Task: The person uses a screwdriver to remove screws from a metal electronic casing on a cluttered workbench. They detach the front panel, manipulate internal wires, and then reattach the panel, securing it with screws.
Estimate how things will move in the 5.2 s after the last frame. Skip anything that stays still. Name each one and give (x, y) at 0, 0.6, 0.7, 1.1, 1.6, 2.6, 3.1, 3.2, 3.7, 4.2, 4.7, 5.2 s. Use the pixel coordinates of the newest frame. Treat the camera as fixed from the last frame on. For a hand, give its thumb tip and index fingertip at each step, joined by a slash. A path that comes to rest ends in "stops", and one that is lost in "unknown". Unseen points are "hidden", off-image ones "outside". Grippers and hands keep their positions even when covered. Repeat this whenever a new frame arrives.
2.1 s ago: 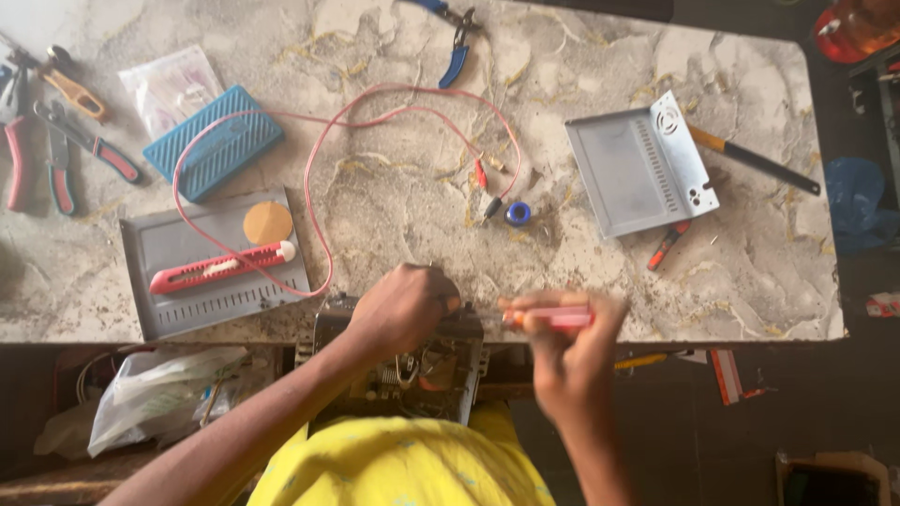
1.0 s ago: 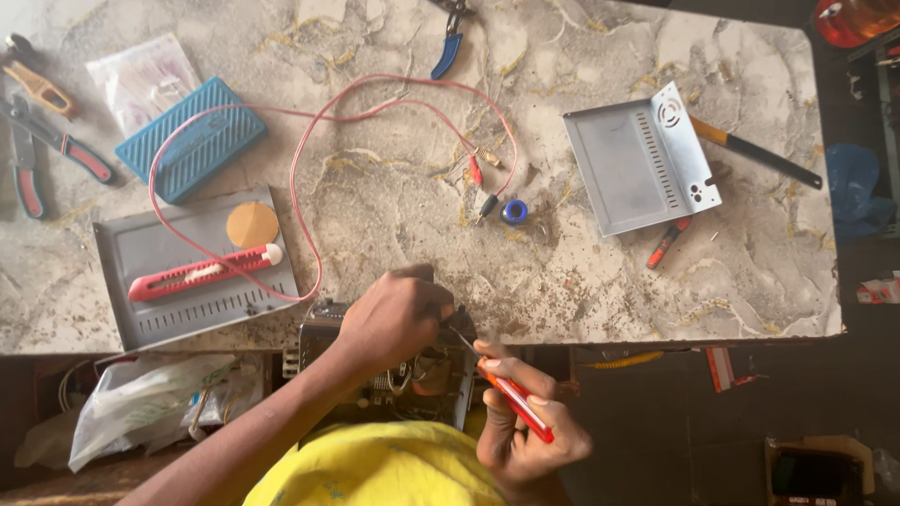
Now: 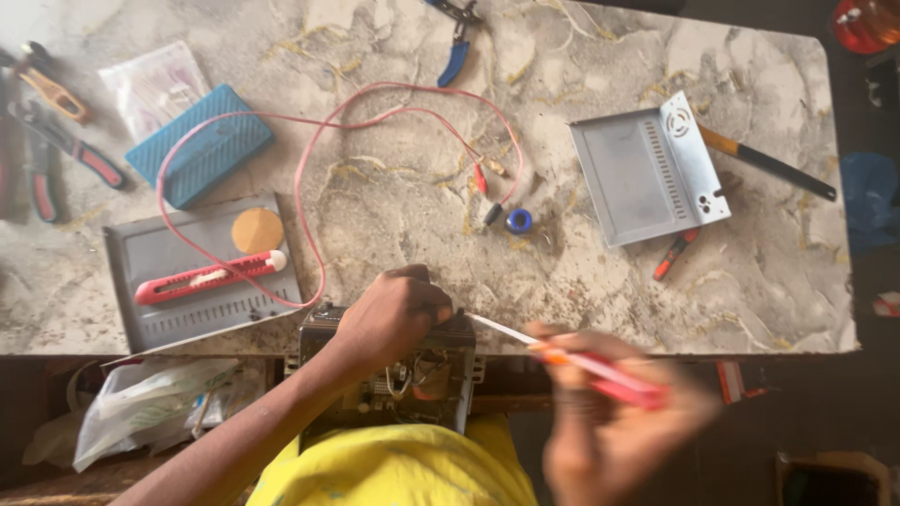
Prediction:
black car stereo unit: (390, 374) (375, 393) (373, 403) (451, 378) (455, 387) (440, 381) (452, 365) (457, 365) (469, 371) (435, 364) (446, 376) (421, 383)
red-handled screwdriver: (570, 358) (558, 365) (516, 420) (569, 496) outside (615, 470) (590, 425) (589, 429) (547, 468) (552, 482) (559, 501) (556, 455)
left hand: (432, 315)/(444, 312) (452, 392)/(452, 367) (449, 437)/(457, 398) (460, 470)/(424, 418) (481, 474)/(459, 422) (460, 472)/(457, 419) (454, 454)/(460, 411) (456, 455)/(466, 410) (441, 474)/(469, 435) (456, 450)/(458, 412) (481, 487)/(454, 444) (458, 496)/(434, 455)
right hand: (559, 356)/(609, 345) (525, 361)/(521, 322) (483, 434)/(481, 358) (492, 477)/(553, 392) (496, 497)/(513, 450) (617, 483)/(601, 459) (644, 491)/(577, 415) outside/(578, 424) (580, 477)/(594, 466) unknown

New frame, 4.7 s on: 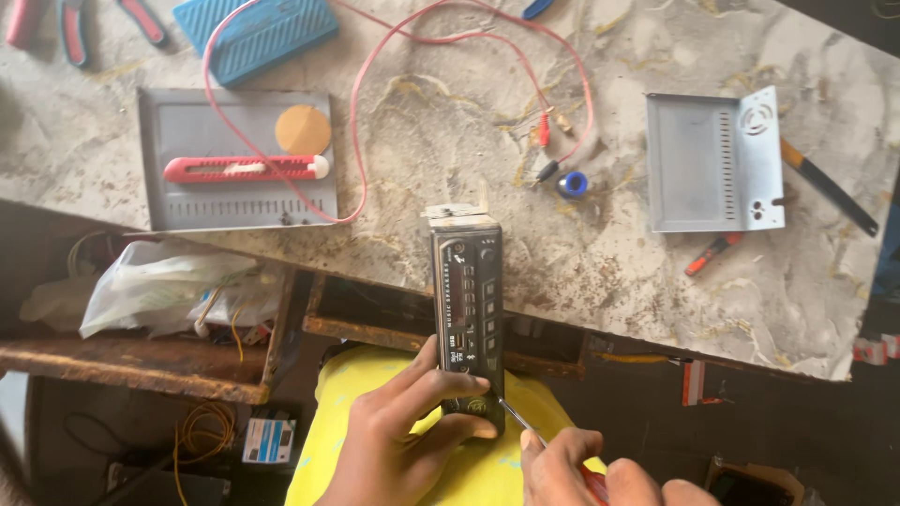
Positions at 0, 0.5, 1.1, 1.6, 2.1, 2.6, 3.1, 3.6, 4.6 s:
black car stereo unit: (468, 320) (439, 323) (493, 320) (496, 323) (489, 333) (467, 333) (448, 330) stops
red-handled screwdriver: (565, 458) (558, 416) (576, 460) (572, 464) (604, 440) (599, 431) (587, 421) (577, 417) (559, 419)
left hand: (483, 431)/(467, 387) (458, 435)/(442, 394) (510, 420)/(495, 390) (500, 421)/(492, 399) (504, 438)/(475, 395) (485, 427)/(452, 345) (468, 425)/(432, 336) (455, 430)/(425, 416) (457, 424)/(430, 410)
right hand: (560, 441)/(538, 431) (605, 459)/(549, 416) (589, 470)/(557, 435) (598, 479)/(553, 440) (618, 478)/(573, 424) (620, 465)/(570, 427) (571, 451)/(549, 429) (568, 441)/(543, 419) (552, 448)/(516, 408)

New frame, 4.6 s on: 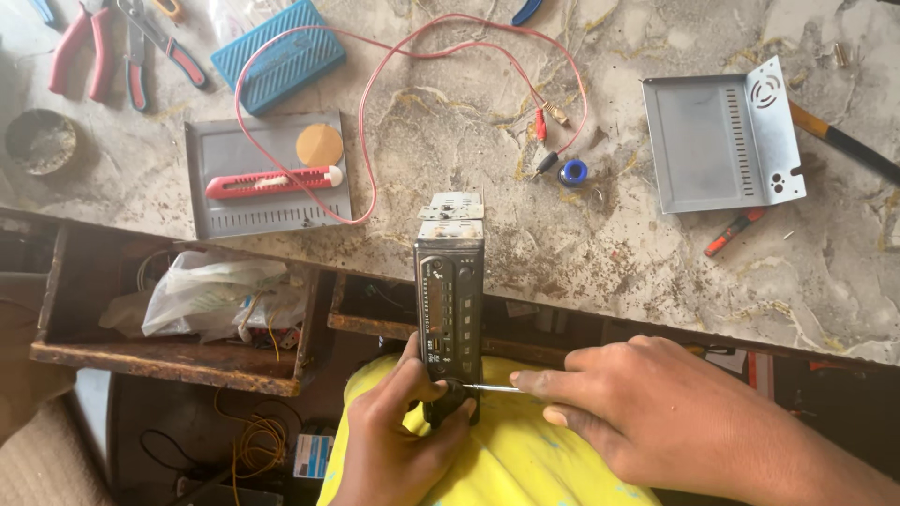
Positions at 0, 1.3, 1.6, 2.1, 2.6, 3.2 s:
black car stereo unit: (450, 312) (414, 302) (413, 304) (421, 298) (440, 341) (405, 388)
red-handled screwdriver: (560, 394) (522, 340) (523, 347) (601, 305) (629, 262) (615, 253)
left hand: (467, 408)/(438, 392) (413, 389)/(415, 348) (415, 389)/(412, 344) (445, 373)/(434, 330) (463, 426)/(460, 381) (458, 414)/(420, 394)
right hand: (560, 427)/(524, 391) (529, 366)/(481, 340) (540, 383)/(492, 341) (596, 317)/(594, 285) (566, 285)/(564, 262) (496, 420)/(474, 371)

